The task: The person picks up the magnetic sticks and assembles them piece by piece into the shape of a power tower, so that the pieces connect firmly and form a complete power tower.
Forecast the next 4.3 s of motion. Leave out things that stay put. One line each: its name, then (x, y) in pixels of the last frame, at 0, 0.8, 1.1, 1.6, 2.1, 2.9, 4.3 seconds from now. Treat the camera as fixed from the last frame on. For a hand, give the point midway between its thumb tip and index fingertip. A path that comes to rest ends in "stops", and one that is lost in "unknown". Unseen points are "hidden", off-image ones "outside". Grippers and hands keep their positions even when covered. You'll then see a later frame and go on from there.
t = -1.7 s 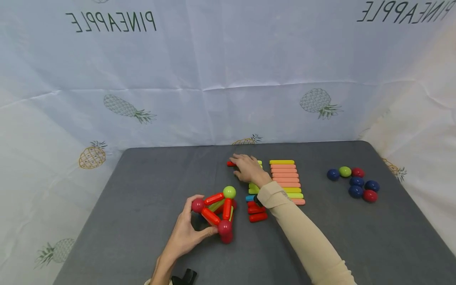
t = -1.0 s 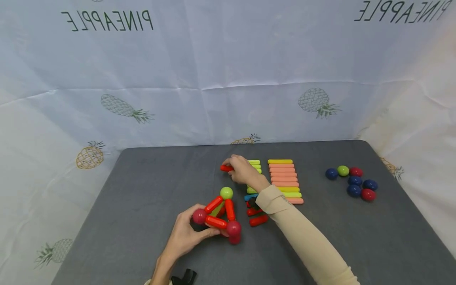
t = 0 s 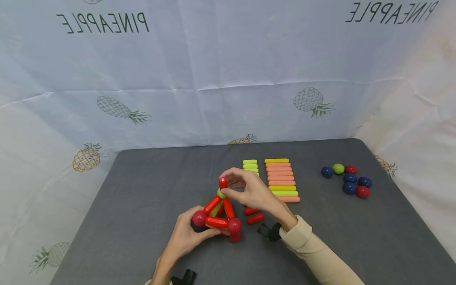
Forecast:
short red magnetic stick: (223, 184) (222, 186) (222, 186) (222, 186) (222, 186) (222, 186) (192, 213)
short red magnetic stick: (256, 219) (256, 219) (256, 219) (253, 222) (255, 217) (241, 218) (224, 191)
left hand: (216, 225) (218, 226) (217, 227) (212, 217) (215, 217) (216, 218) (204, 225)
right hand: (221, 189) (222, 187) (241, 197) (255, 229) (251, 222) (237, 224) (248, 210)

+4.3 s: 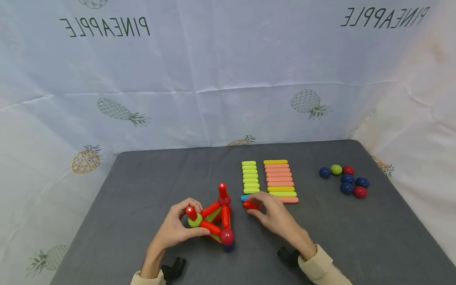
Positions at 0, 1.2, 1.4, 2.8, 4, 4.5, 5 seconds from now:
magnetic stick and ball tower: (215, 222) (216, 208) stops
short red magnetic stick: (192, 213) (194, 203) stops
short red magnetic stick: (223, 191) (216, 176) stops
short red magnetic stick: (251, 206) (230, 205) stops
dark blue magnetic ball: (325, 173) (325, 173) (325, 173) (324, 175) (251, 156) (213, 165) (214, 167)
left hand: (204, 225) (209, 208) stops
right hand: (247, 210) (231, 208) (248, 200) (323, 174) (246, 158) (208, 168) (206, 171)

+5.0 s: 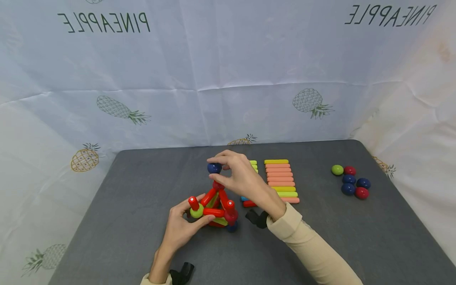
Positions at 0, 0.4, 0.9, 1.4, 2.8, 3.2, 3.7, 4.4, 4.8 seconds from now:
short red magnetic stick: (194, 203) (194, 204) (194, 204) (194, 203) (195, 205) (196, 212) (199, 217) (200, 218) (202, 224)
short red magnetic stick: (217, 179) (217, 179) (217, 179) (217, 178) (217, 179) (212, 181) (210, 184) (211, 185) (208, 188)
dark blue magnetic ball: (214, 167) (214, 168) (214, 168) (214, 168) (213, 168) (209, 171) (206, 174) (207, 175) (204, 178)
dark blue magnetic ball: (348, 189) (348, 189) (349, 188) (349, 187) (298, 179) (254, 188) (238, 196) stops
left hand: (209, 208) (209, 208) (210, 208) (209, 208) (210, 209) (212, 213) (213, 218) (204, 204) (209, 205)
right hand: (207, 171) (222, 166) (300, 156) (345, 183) (293, 182) (249, 192) (231, 202) (230, 204) (277, 185)

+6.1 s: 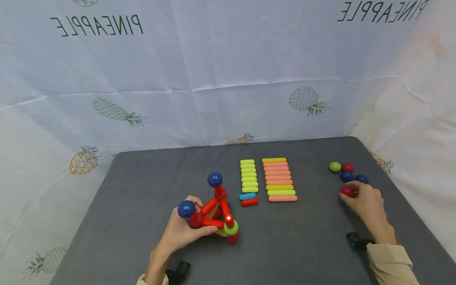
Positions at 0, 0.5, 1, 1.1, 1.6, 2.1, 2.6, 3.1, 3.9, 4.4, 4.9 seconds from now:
short red magnetic stick: (229, 222) (235, 211) (235, 212) (235, 212) (235, 213) (235, 213) (236, 212) (235, 213) hidden hidden hidden
dark blue magnetic ball: (214, 180) (211, 176) stops
red magnetic ball: (348, 192) (290, 179) (234, 200) (234, 202) (234, 203) (234, 203) (234, 202) (234, 203) (230, 198) (229, 204) (231, 203)
long salmon pink magnetic stick: (283, 198) (283, 198) (283, 198) (283, 198) (280, 200) (279, 201) (278, 202) (265, 188) (194, 196) (208, 208) (211, 211)
left hand: (209, 220) (217, 211) (217, 212) (218, 212) (201, 215) (210, 192) (218, 189) (216, 188) (183, 210) (191, 214) (191, 213)
right hand: (346, 192) (287, 184) (229, 207) (228, 208) (238, 199) (264, 200) (276, 206) (258, 193) (196, 203) (205, 214) (205, 217)

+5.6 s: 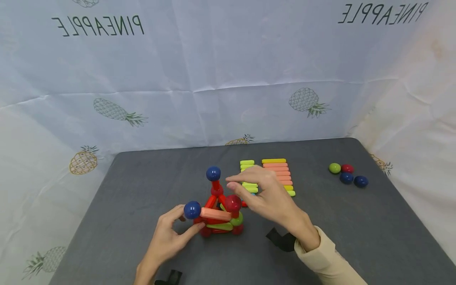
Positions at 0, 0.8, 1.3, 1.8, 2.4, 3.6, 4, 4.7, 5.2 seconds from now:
magnetic stick and ball tower: (216, 215) (203, 207) (205, 211) (211, 221) (213, 221) (211, 220) (212, 221) (203, 212) (199, 211)
dark blue magnetic ball: (192, 210) (177, 189) (177, 189) (190, 189) (206, 183) (206, 183) (206, 184) (208, 179) (208, 179)
dark blue magnetic ball: (213, 173) (214, 173) (217, 180) (229, 200) (234, 205) hidden hidden (211, 221) (203, 222)
red magnetic ball: (233, 203) (206, 209) (200, 217) (194, 229) (193, 222) (191, 224) (193, 223) (176, 204) (173, 198)
long salmon pink magnetic stick: (216, 214) (191, 203) (188, 204) (194, 208) (203, 205) (204, 203) (204, 203) (198, 196) (195, 194)
long lime green magnetic stick: (291, 193) (275, 193) (274, 196) (273, 187) (216, 200) (216, 221) (218, 223) (193, 215) (188, 211)
long yellow magnetic stick: (289, 188) (289, 188) (289, 188) (289, 188) (289, 188) (289, 188) (289, 188) (278, 189) (275, 189)
left hand: (201, 220) (194, 208) (201, 212) (203, 220) (206, 227) (195, 227) (199, 227) (178, 218) (187, 216)
right hand: (227, 190) (273, 197) (275, 201) (267, 189) (214, 199) (207, 227) (206, 231) (243, 186) (272, 191)

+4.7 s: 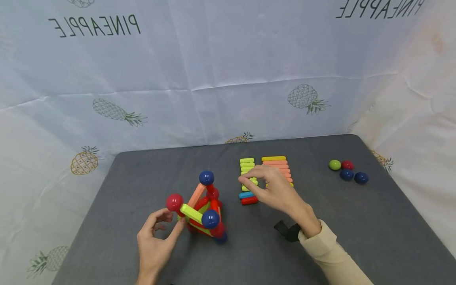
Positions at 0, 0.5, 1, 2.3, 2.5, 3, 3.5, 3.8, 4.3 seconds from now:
magnetic stick and ball tower: (202, 211) (198, 209) (204, 210) (207, 213) (207, 214) (205, 213) (208, 209) (209, 209) (215, 209)
dark blue magnetic ball: (207, 177) (207, 178) (216, 181) (224, 198) (224, 201) (224, 199) (225, 198) (225, 198) (233, 200)
dark blue magnetic ball: (210, 219) (202, 220) (200, 222) (183, 211) (183, 211) (184, 211) (184, 212) (184, 210) (192, 209)
red magnetic ball: (175, 203) (172, 197) (178, 190) (197, 175) (198, 176) (198, 176) (198, 175) (200, 174) (208, 174)
long salmon pink magnetic stick: (197, 195) (194, 193) (201, 192) hidden hidden hidden (212, 193) (212, 193) (221, 194)
long lime green magnetic stick: (192, 213) (186, 209) (189, 206) (196, 199) (196, 199) (196, 196) (197, 196) (197, 194) (205, 194)
long yellow magnetic stick: (273, 186) (273, 187) (274, 191) (203, 203) (206, 206) (205, 211) (206, 211) (205, 210) (213, 211)
left hand: (177, 217) (186, 215) (199, 212) (192, 219) (191, 222) (193, 223) (200, 218) (200, 219) (208, 219)
right hand: (241, 184) (272, 189) (274, 195) (200, 208) (202, 212) (199, 216) (214, 185) (241, 200) (251, 203)

